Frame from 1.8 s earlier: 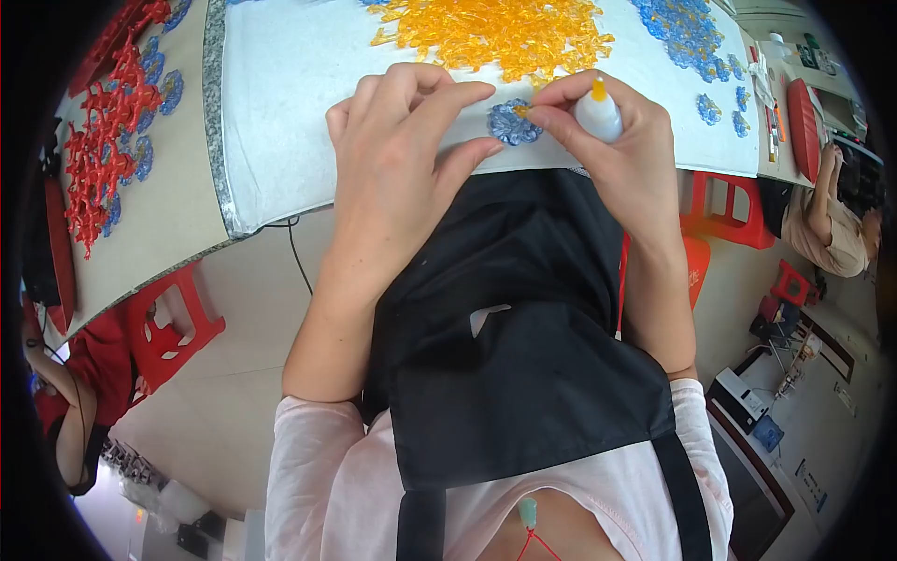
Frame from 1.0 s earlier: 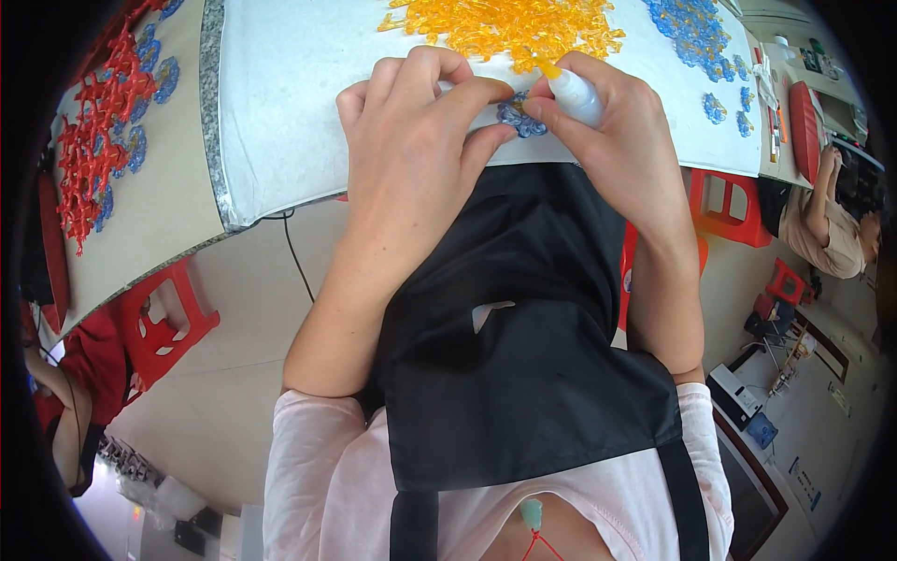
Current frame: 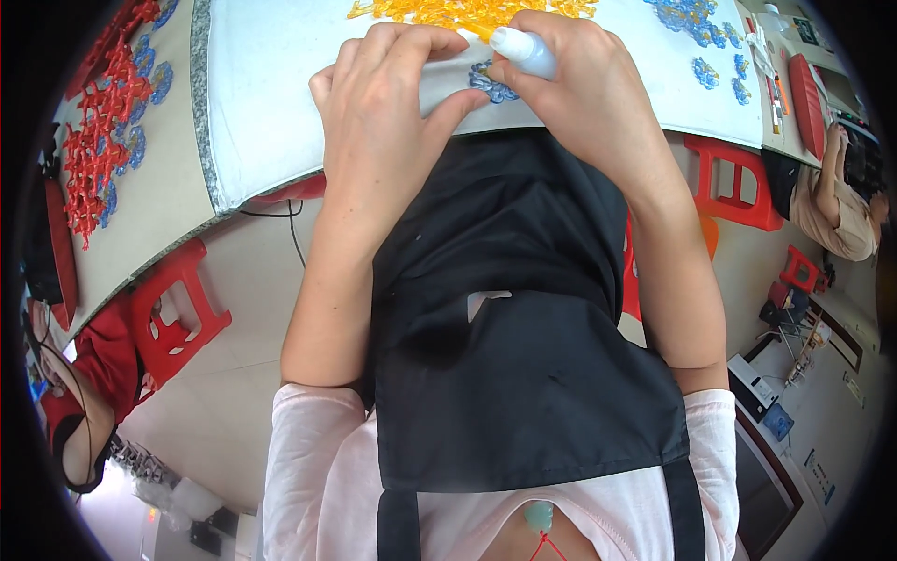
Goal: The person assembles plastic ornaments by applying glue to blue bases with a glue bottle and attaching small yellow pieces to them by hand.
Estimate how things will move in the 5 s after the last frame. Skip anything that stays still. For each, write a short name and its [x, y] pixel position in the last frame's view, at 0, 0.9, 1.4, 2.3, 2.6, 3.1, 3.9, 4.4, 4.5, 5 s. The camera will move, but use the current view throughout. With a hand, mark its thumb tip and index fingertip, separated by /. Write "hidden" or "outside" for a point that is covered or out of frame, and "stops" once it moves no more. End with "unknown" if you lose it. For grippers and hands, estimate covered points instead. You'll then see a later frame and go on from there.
white glue bottle with yellow nozzle: [524, 50] [578, 48] [716, 171] [653, 84] [656, 90] [651, 86] [738, 151] [703, 164] [692, 161] [665, 161]
blue plastic flower-shaped base: [495, 81] [498, 81] [622, 102] [633, 99] [633, 100] [639, 94] [649, 86] [689, 84] stops
small yellow plastic piece: [493, 74] [499, 73] [623, 98] hidden hidden hidden [650, 83] [691, 81] stops
left hand: [474, 94]/[453, 49] [475, 106]/[461, 67] [595, 110]/[608, 84] [607, 104]/[618, 80] [607, 101]/[619, 79] unknown
right hand: [496, 64]/[510, 41] [522, 61]/[535, 35] [676, 143]/[681, 136] [633, 90]/[643, 82] [633, 86]/[647, 76] [631, 87]/[645, 72] [704, 123]/[705, 116] [662, 139]/[671, 119] [646, 136]/[656, 115] [616, 145]/[624, 123]

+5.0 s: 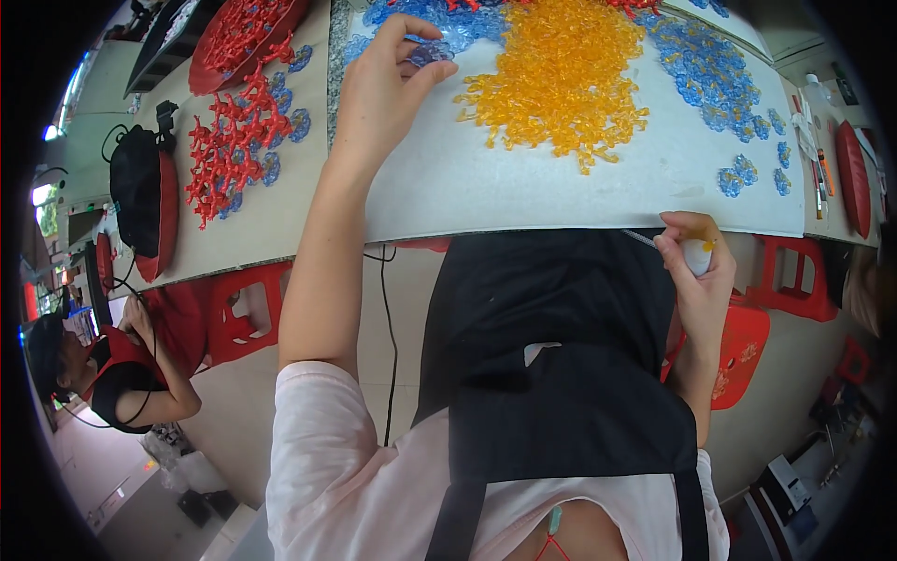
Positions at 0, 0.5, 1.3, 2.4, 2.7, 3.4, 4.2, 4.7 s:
white glue bottle with yellow nozzle: [697, 255] [683, 255] [646, 213] [605, 219] [609, 222] [670, 223] [643, 219] [631, 227]
blue plastic flower-shaped base: [430, 56] [541, 184] stops
small yellow plastic piece: hidden hidden hidden hidden hidden [505, 130] [507, 145] [572, 250]
left hand: [445, 64]/[443, 43] [532, 201]/[551, 159] [526, 200]/[529, 167] [527, 200]/[525, 168] [531, 199]/[527, 168] [502, 136]/[494, 128] [491, 144]/[479, 127] [564, 250]/[583, 225]
right hand: [658, 241]/[666, 222] [647, 245]/[661, 211] [622, 231]/[656, 195] [574, 234]/[611, 203] [580, 238]/[616, 205] [631, 216]/[660, 197] [596, 214]/[610, 199] [589, 243]/[577, 223]

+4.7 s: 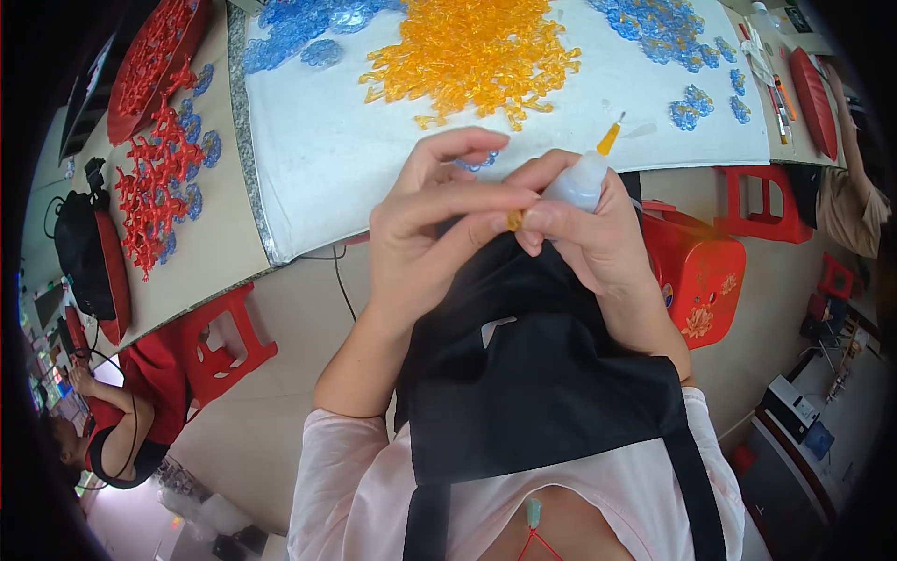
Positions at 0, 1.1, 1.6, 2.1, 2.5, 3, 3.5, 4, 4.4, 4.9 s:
white glue bottle with yellow nozzle: [579, 182] [561, 133] [521, 118] [514, 118] [512, 111] [493, 101] [491, 107] stops
small yellow plastic piece: [514, 220] [486, 155] [466, 143] [463, 144] [463, 143] [463, 145] [463, 142] hidden hidden hidden
left hand: [507, 221]/[522, 190] [460, 179]/[444, 137] [469, 167]/[452, 141] [470, 166]/[453, 139] [470, 164]/[453, 138] [467, 162]/[447, 136] [455, 159]/[444, 132] stops
right hand: [532, 209]/[515, 188] [507, 158]/[517, 148] [486, 137]/[503, 123] [477, 137]/[499, 118] [478, 134]/[497, 107] [474, 123]/[484, 103] [468, 123]/[479, 104] [469, 118]/[484, 100] stops

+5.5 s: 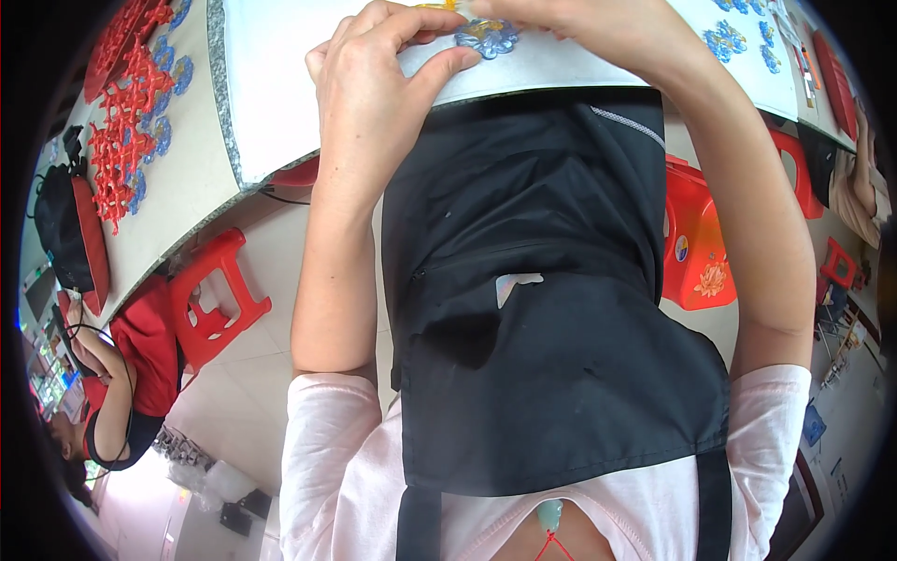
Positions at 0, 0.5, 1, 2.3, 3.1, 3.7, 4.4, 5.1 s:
white glue bottle with yellow nozzle: [498, 1] outside outside [727, 116] [696, 123] [644, 85] [576, 74] [572, 75]
blue plastic flower-shaped base: [486, 36] [483, 44] [479, 44] [701, 7] stops
small yellow plastic piece: [486, 27] hidden hidden [702, 5] stops
blue plastic flower-shaped base: hidden hidden hidden outside [466, 52] stops
left hand: [467, 59]/[450, 24] [473, 64]/[448, 34] [472, 65]/[443, 36] outside [437, 48]/[432, 28] [455, 92]/[434, 43] [461, 83]/[444, 46] [463, 85]/[447, 48]
right hand: outside [482, 16]/[498, 5] [483, 21]/[500, 11] [679, 92]/[683, 77] [642, 109]/[648, 83] [636, 109]/[636, 60] [537, 100]/[575, 49] unknown

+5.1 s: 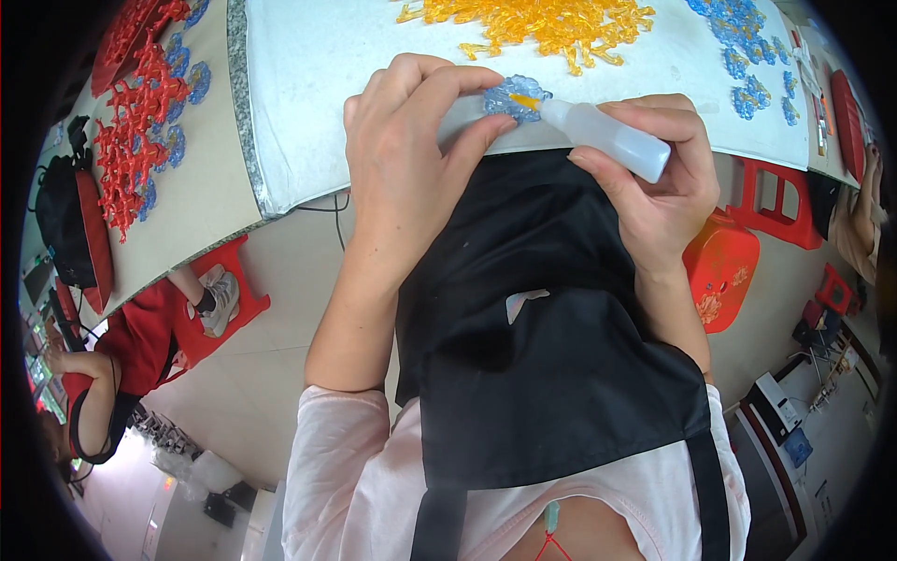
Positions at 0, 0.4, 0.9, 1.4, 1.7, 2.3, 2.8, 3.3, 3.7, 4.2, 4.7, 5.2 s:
white glue bottle with yellow nozzle: [611, 139] [609, 140] [658, 136] [644, 174] [612, 203] [611, 88] [557, 65] [548, 58] [540, 58] stops
small yellow plastic piece: [475, 49] [475, 49] [475, 49] [553, 150] [545, 204] [536, 104] [512, 93] [506, 93] stops
left hand: [498, 126]/[488, 89] [497, 125]/[487, 87] [477, 85]/[459, 55] [517, 158]/[516, 147] [524, 207]/[520, 196] [486, 128]/[471, 84] [496, 120]/[479, 88] [496, 120]/[479, 88] [498, 121]/[480, 88] [497, 114]/[479, 82] stops

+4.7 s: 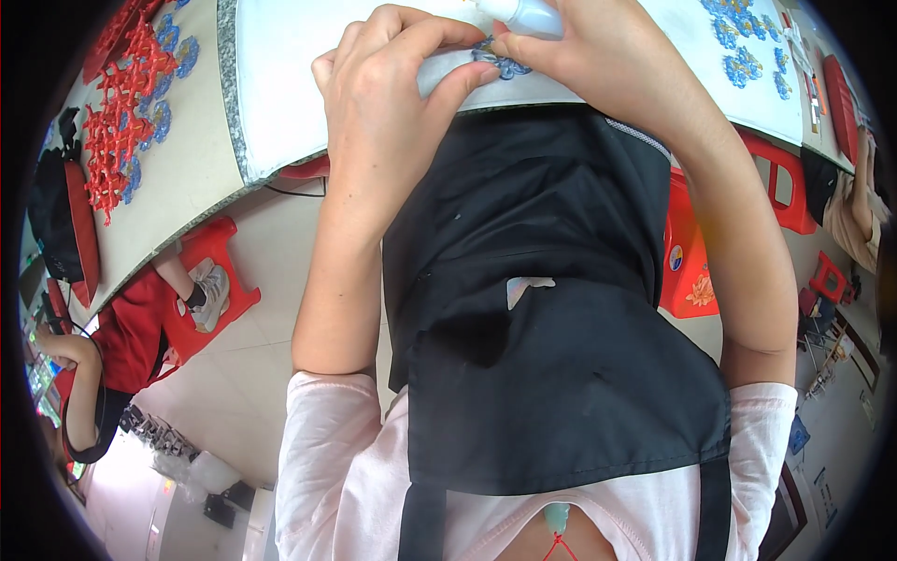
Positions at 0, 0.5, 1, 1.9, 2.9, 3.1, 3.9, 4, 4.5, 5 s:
white glue bottle with yellow nozzle: [524, 14] [527, 12] [616, 5] [730, 165] [739, 56] [722, 43] [704, 31] [695, 26] [761, 104] [730, 143]
blue plastic flower-shaped base: [502, 59] [502, 57] [505, 52] [689, 47] [704, 50] [698, 48] [690, 46] [683, 43] [705, 56] [705, 56]
small yellow plastic piece: [493, 49] [492, 46] [508, 44] [687, 45] [695, 43] [688, 41] [699, 48] [700, 49] [706, 53] [706, 53]
left hand: [489, 74]/[472, 47] [490, 73]/[473, 46] [490, 80]/[470, 43] [666, 56]/[681, 24] [673, 56]/[683, 27] [670, 52]/[677, 25] [671, 51]/[675, 27] [666, 50]/[669, 23] outside outside
right hand: [512, 35]/[523, 29] [509, 33]/[518, 24] [564, 14]/outside [698, 150]/[701, 138] [714, 51]/[717, 43] [707, 41]/[706, 35] [690, 35]/[695, 23] [688, 33]/[694, 22] [729, 90]/[732, 81] [687, 127]/[694, 117]

